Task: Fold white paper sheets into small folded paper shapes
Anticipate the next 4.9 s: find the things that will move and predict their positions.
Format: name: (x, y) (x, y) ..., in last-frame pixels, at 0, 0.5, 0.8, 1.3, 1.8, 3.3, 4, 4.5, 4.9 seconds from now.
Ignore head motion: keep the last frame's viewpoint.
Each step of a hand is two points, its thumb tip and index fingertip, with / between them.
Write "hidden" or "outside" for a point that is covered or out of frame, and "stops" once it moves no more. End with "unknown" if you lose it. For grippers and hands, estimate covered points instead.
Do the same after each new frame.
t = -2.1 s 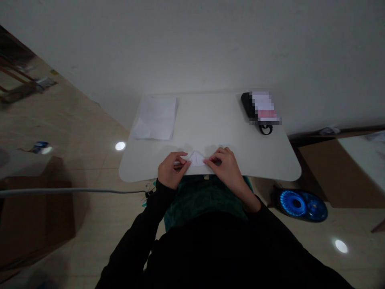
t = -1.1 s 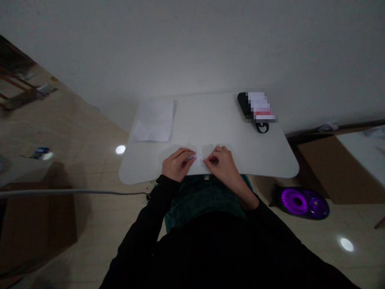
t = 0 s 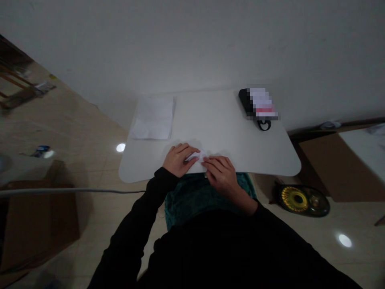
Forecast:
small folded white paper: (201, 157) (203, 157) (201, 164) (208, 151) (205, 110) (206, 110) (207, 107) (208, 113) (210, 111)
left hand: (199, 159)/(199, 153) (193, 155)/(199, 155) (193, 167)/(200, 163) (210, 151)/(208, 151) (209, 95)/(205, 102) (207, 95)/(199, 111) (206, 96)/(205, 106) (210, 98)/(207, 106) (215, 100)/(208, 113)
right hand: (207, 168)/(199, 164) (215, 169)/(210, 162) (207, 176)/(204, 165) (213, 152)/(209, 151) (206, 110)/(205, 111) (209, 107)/(208, 115) (205, 112)/(203, 126) (212, 105)/(214, 123) (216, 100)/(219, 120)

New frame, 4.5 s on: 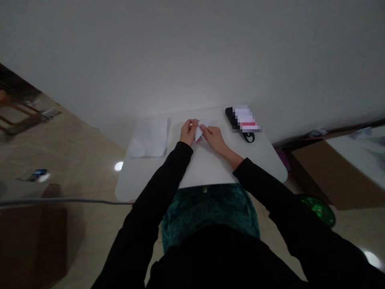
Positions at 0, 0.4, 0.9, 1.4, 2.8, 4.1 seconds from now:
small folded white paper: (199, 131) (200, 129) (205, 123) (203, 125) (208, 121) (203, 127)
left hand: (199, 118)/(199, 125) (203, 120)/(199, 131) (205, 121)/(200, 133) (205, 124)/(203, 129) (205, 122)/(202, 129) (207, 133)/(203, 126)
right hand: (200, 125)/(205, 139) (204, 120)/(209, 136) (214, 115)/(209, 131) (203, 120)/(211, 131) (216, 113)/(215, 127) (204, 121)/(213, 132)

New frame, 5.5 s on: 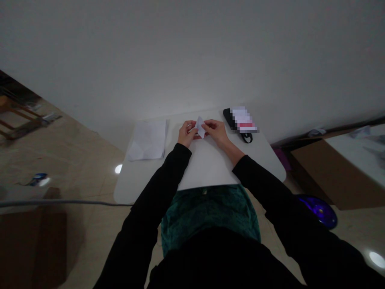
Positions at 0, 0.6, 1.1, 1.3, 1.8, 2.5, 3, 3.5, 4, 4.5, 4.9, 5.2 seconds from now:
left hand: (198, 129)/(195, 124) (196, 124)/(194, 124) (197, 124)/(192, 123) (198, 127)/(189, 120) (204, 131)/(194, 117) (203, 129)/(197, 129) (205, 131)/(200, 130) (197, 126)/(193, 127) (192, 123)/(192, 122) (197, 123)/(194, 124) (197, 123)/(195, 124) (200, 125)/(198, 125)
right hand: (201, 124)/(202, 125) (200, 127)/(201, 124) (203, 131)/(198, 127) (203, 131)/(198, 128) (200, 124)/(201, 124) (200, 125)/(200, 124) (201, 125)/(202, 126) (198, 125)/(203, 133) (197, 127)/(200, 134) (195, 132)/(197, 133) (196, 134)/(196, 133) (197, 127)/(198, 130)

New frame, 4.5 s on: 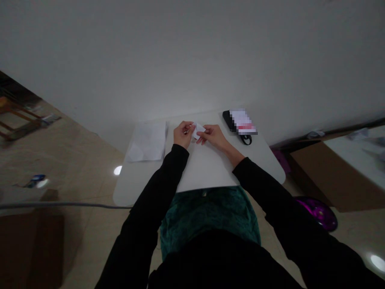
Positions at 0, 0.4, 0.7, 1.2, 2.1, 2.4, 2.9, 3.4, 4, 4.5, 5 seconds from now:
small folded white paper: (198, 131) (198, 132) (200, 134) (198, 127) (201, 133) (203, 160) (204, 166) (208, 168) stops
left hand: (197, 125)/(194, 126) (197, 125)/(195, 126) (200, 127)/(198, 127) (197, 124)/(192, 127) (200, 132)/(198, 132) (203, 156)/(201, 158) (199, 170)/(200, 170) (207, 170)/(210, 168) (213, 167)/(212, 166) stops
right hand: (195, 134)/(197, 134) (196, 136)/(196, 135) (197, 129)/(199, 132) (197, 130)/(200, 132) (200, 130)/(202, 132) (205, 157)/(205, 157) (214, 165)/(212, 165) (215, 166)/(213, 166) (217, 164)/(215, 164) stops

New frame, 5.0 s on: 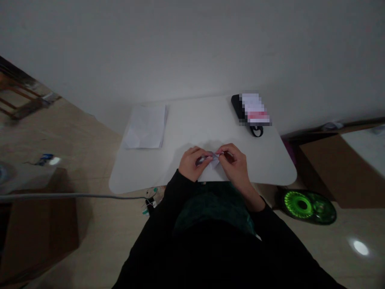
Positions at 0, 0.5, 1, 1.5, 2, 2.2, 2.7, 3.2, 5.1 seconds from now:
small folded white paper: (212, 160) (212, 160) (206, 161) (206, 162) (191, 165) (183, 168) (181, 164) (194, 110) (201, 122)
left hand: (213, 159)/(212, 158) (211, 160)/(211, 158) (207, 161)/(209, 160) (207, 164)/(207, 160) (189, 153)/(190, 157) (181, 148)/(184, 156) (168, 152)/(181, 153) (182, 88)/(202, 100) (194, 103)/(205, 115)
right hand: (220, 155)/(217, 155) (220, 155)/(216, 156) (212, 160)/(206, 160) (209, 159)/(207, 164) (194, 163)/(190, 166) (185, 169)/(183, 172) (183, 164)/(182, 173) (191, 115)/(190, 116) (198, 117)/(198, 120)

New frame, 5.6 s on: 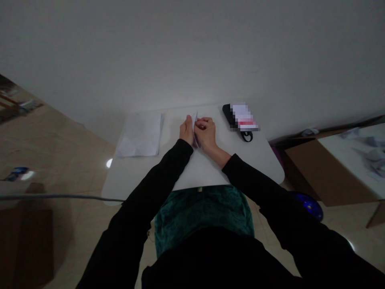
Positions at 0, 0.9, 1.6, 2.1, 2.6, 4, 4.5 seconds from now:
small folded white paper: (195, 128) (190, 125) (185, 122) (187, 122) (184, 120) (188, 121) (191, 123)
left hand: (188, 113)/(199, 122) (192, 115)/(193, 118) (191, 113)/(189, 117) (193, 114)/(191, 118) (189, 115)/(187, 118) (194, 120)/(190, 117) (199, 125)/(194, 118)
right hand: (193, 125)/(192, 126) (188, 128)/(188, 127) (187, 131)/(187, 132) (188, 132)/(188, 132) (185, 136)/(185, 134) (186, 131)/(186, 130) unknown

